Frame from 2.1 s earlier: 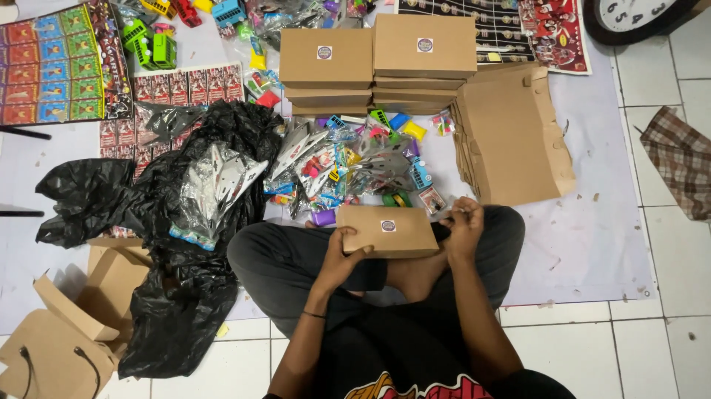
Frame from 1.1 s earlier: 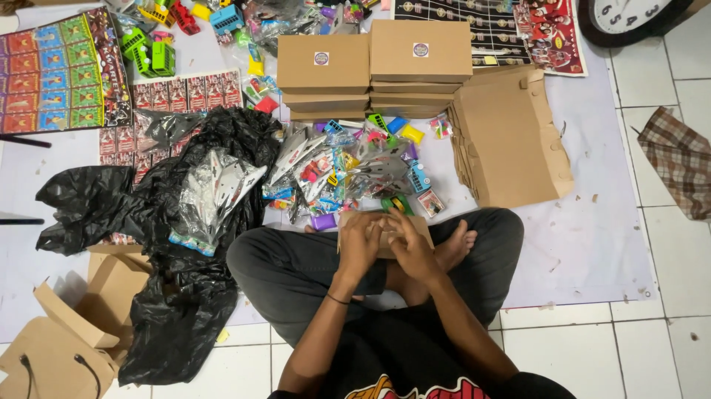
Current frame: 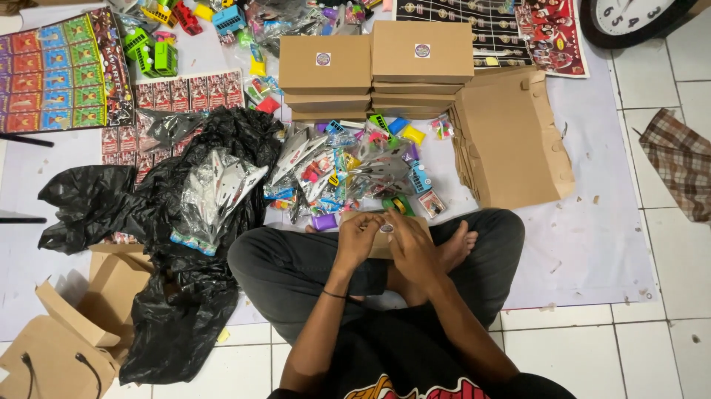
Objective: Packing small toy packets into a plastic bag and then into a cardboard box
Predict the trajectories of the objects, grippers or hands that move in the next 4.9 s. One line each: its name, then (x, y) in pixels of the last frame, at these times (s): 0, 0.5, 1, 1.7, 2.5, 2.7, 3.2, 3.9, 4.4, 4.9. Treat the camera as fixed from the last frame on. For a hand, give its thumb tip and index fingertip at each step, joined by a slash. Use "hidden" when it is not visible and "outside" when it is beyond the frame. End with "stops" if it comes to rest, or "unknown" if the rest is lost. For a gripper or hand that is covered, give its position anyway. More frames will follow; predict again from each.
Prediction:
closed cardboard box with round sticker: (384, 235) (384, 235) (384, 235) (384, 235) (386, 230) (386, 229) (377, 210) (382, 200) stops
left hand: (380, 221)/(385, 220) (383, 222)/(389, 219) (389, 224)/(395, 221) (382, 227)/(388, 223) (371, 247)/(355, 218) (374, 244)/(353, 217) (359, 232)/(334, 215) (366, 217)/(334, 206) stops
right hand: (391, 238)/(389, 207) (395, 227)/(396, 211) (404, 216)/(398, 216) (410, 214)/(406, 217) (422, 226)/(423, 221) (424, 223)/(424, 219) (440, 200)/(435, 201) (393, 223)/(391, 219) (391, 224)/(389, 221) (405, 221)/(402, 216)

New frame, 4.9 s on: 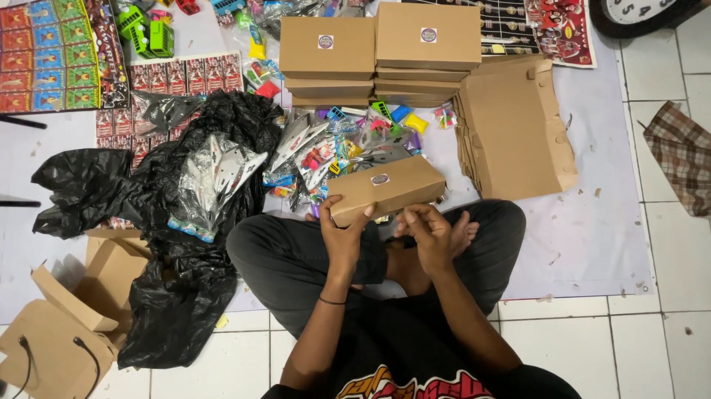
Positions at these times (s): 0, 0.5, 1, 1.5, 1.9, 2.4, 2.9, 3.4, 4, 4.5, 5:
right hand: (410, 214)/(407, 209) (407, 216)/(403, 210) (407, 217)/(403, 211) (405, 219)/(402, 211) (406, 219)/(402, 209) (399, 220)/(399, 206) (396, 223)/(394, 215) (397, 220)/(398, 215) (396, 217)/(396, 210) (397, 212)/(406, 199) (390, 215)/(409, 204)

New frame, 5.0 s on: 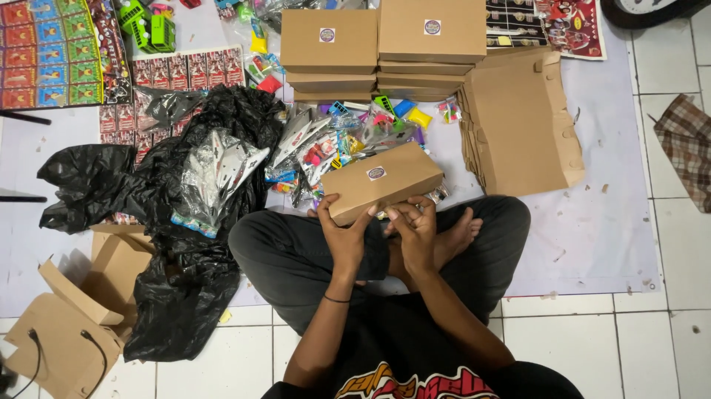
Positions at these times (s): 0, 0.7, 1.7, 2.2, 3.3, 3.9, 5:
closed cardboard box with round sticker: (382, 182) (380, 183) (378, 182) (375, 183) (373, 189) (385, 208) (305, 99)
left hand: (376, 207)/(335, 195) (375, 208)/(336, 198) (373, 208)/(336, 200) (373, 210)/(333, 200) (365, 224)/(332, 208) (322, 218)/(315, 196) (300, 118)/(295, 134)
right hand: (392, 212)/(411, 200) (393, 209)/(417, 199) (390, 210)/(415, 199) (393, 211)/(426, 195) (442, 190)/(429, 188) (435, 192)/(431, 185) (447, 213)/(449, 208)

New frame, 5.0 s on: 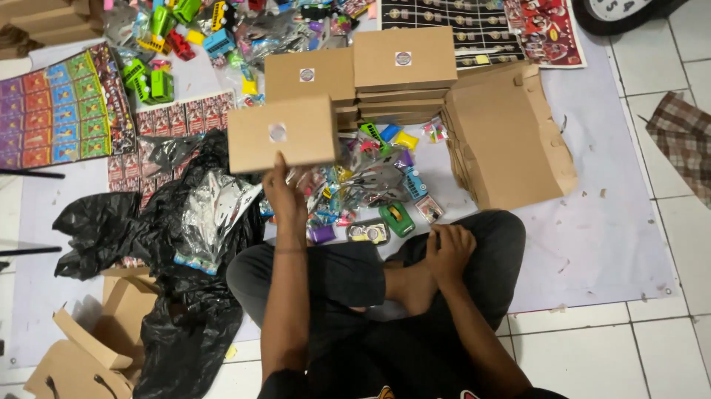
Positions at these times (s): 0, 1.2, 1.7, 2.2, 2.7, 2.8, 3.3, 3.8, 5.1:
closed cardboard box with round sticker: (281, 135) (298, 79) (296, 71) stops
foldable cardboard box blank: (511, 135) (511, 135) (511, 135) (511, 135) (511, 135) (511, 135) (501, 139) (501, 123) (365, 212)
left hand: (277, 154)/(275, 168) (297, 93)/(297, 115) (352, 169)/(348, 177) (381, 237)/(380, 227) (389, 268)/(378, 267) (387, 269)/(377, 268) (385, 269)/(377, 268) (385, 270)/(378, 268) (312, 245)/(315, 244)
right hand: (430, 231)/(432, 227) (431, 235)/(429, 232) (429, 236)/(428, 234) (428, 230)/(428, 226) (458, 200)/(465, 191) (462, 201)/(465, 193) (473, 189)/(476, 187) (504, 162)/(505, 167) (452, 231)/(455, 198)

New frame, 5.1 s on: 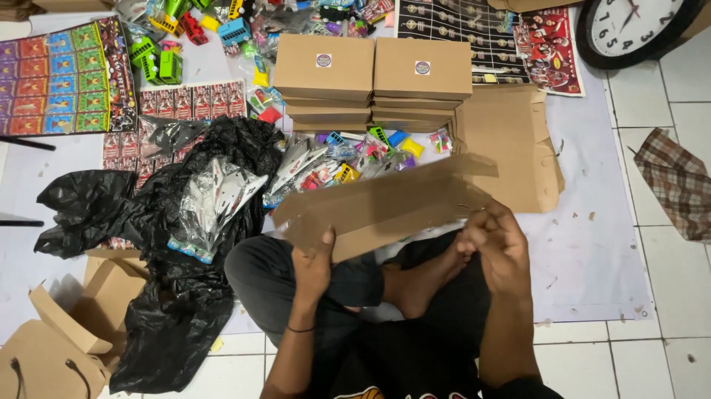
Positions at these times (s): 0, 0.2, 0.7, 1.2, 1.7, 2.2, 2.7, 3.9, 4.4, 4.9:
foldable cardboard box blank: (383, 208) (385, 218) (369, 249) (368, 235) (374, 224) (376, 222) (378, 210) (381, 220) (380, 228) (383, 234)
left hand: (331, 236)/(333, 235) (330, 231)/(333, 249) (334, 228)/(336, 241) (323, 217)/(328, 229) (343, 242)/(315, 224) (339, 257)/(326, 241) (336, 235)/(327, 226) (320, 226)/(328, 216) (324, 218)/(308, 233) (342, 230)/(346, 233)
right hand: (475, 231)/(479, 199) (466, 217)/(467, 206) (425, 241)/(429, 221) (424, 239)/(425, 216) (429, 230)/(432, 212) (421, 234)/(424, 221) (430, 219)/(425, 211) (434, 208)/(452, 222) (443, 210)/(434, 224) (416, 226)/(421, 228)

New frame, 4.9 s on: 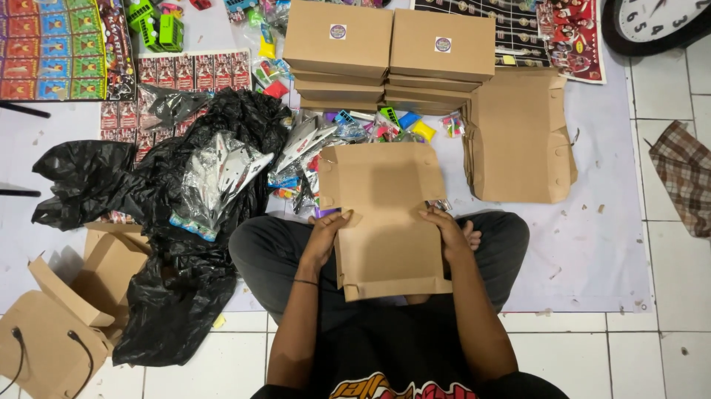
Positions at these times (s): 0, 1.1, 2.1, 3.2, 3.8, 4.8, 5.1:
foldable cardboard box blank: (388, 221) (390, 221) (393, 227) (398, 226) (397, 225) (402, 229) (400, 230)
left hand: (346, 214)/(350, 217) (320, 200)/(340, 198) (354, 213)/(353, 209) (325, 176)/(357, 188) (335, 175)/(350, 179) (350, 176)/(349, 190) (365, 189)/(347, 156)
right hand: (423, 213)/(427, 216) (429, 192)/(422, 192) (422, 211)/(424, 198) (462, 165)/(441, 166) (457, 164)/(440, 167) (452, 171)/(451, 182) (448, 172)/(448, 154)

